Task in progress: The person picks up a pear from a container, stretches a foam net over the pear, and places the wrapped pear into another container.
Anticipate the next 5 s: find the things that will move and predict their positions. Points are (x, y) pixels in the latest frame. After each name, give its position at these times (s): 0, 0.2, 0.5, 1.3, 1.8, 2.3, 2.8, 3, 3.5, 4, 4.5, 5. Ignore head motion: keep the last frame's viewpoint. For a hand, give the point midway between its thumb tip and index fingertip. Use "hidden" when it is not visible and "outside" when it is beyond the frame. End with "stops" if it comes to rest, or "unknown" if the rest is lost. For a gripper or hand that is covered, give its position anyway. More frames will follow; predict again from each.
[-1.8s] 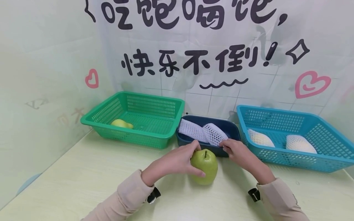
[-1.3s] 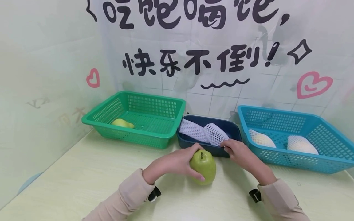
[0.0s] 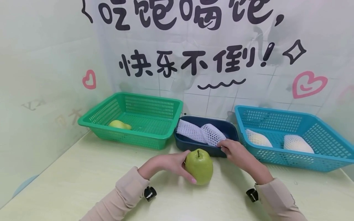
white foam net sleeve: (213, 135) (213, 135) (213, 135) (213, 135) (213, 135) (212, 135) (212, 136) (214, 134) (212, 132) (217, 123) (223, 118) (209, 126)
right hand: (215, 148) (215, 147) (217, 142) (211, 149) (209, 149) (209, 150) (210, 149) (211, 145) (221, 136) (219, 133) (217, 132) (211, 140)

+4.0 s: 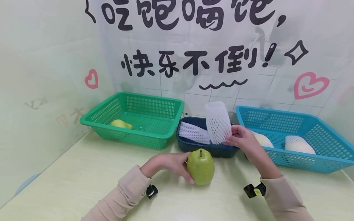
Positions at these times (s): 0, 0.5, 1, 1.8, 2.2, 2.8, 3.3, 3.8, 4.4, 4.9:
white foam net sleeve: (218, 123) (225, 118) (210, 126) (209, 138) (213, 135) (210, 135) (209, 138) (206, 140) (202, 149) (200, 150)
right hand: (221, 133) (218, 132) (212, 139) (209, 146) (210, 147) (221, 125) (214, 135) (210, 139) (205, 148) (201, 148)

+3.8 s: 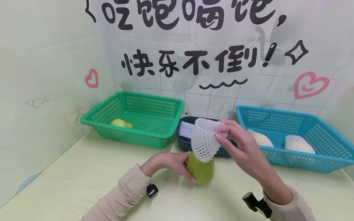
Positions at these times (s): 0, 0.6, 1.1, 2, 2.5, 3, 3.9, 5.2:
white foam net sleeve: (206, 139) (202, 149) (200, 149) (212, 149) (222, 148) (221, 148) (221, 149) (214, 144)
left hand: (192, 168) (194, 169) (194, 170) (192, 167) (195, 165) (202, 165) (210, 157) (201, 161)
right hand: (211, 138) (206, 148) (202, 148) (218, 141) (226, 142) (226, 143) (231, 151) (210, 139)

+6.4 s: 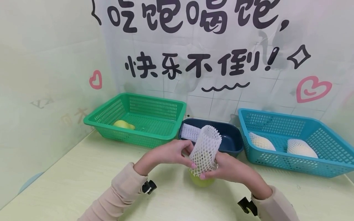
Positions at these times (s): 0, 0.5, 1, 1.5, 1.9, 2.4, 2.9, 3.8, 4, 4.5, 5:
green pear: (203, 169) (203, 169) (202, 168) (202, 168) (203, 168) (203, 167) (203, 167) (207, 167) (207, 167) (209, 157) (205, 154)
white foam net sleeve: (205, 151) (204, 155) (204, 158) (203, 161) (203, 162) (203, 162) (203, 165) (207, 170) (207, 170) (209, 161) (205, 157)
left hand: (190, 160) (193, 163) (194, 164) (192, 168) (193, 169) (192, 164) (193, 164) (195, 171) (195, 170) (201, 157) (200, 155)
right hand: (195, 161) (199, 161) (199, 164) (201, 174) (203, 173) (205, 157) (203, 162) (206, 171) (206, 171) (212, 157) (201, 151)

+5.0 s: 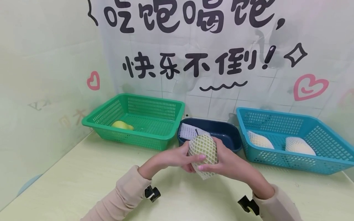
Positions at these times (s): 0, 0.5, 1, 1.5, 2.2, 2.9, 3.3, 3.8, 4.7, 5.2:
green pear: (203, 153) (205, 161) (205, 169) (202, 170) (201, 170) (203, 166) (203, 163) (207, 148) (266, 121) (281, 126)
white foam net sleeve: (204, 157) (205, 163) (205, 169) (202, 170) (201, 171) (202, 166) (203, 163) (207, 149) (266, 123) (281, 127)
left hand: (199, 155) (192, 146) (186, 159) (183, 163) (181, 166) (175, 145) (164, 137) stops
right hand: (199, 151) (199, 156) (197, 163) (194, 167) (194, 169) (196, 164) (196, 162) (201, 147) (261, 113) (279, 116)

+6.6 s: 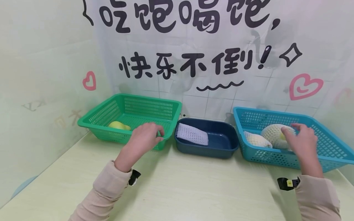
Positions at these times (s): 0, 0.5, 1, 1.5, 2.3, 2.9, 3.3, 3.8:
left hand: (159, 139) (158, 139) (159, 139) (159, 139) (159, 139) (151, 130) (134, 122) (126, 123)

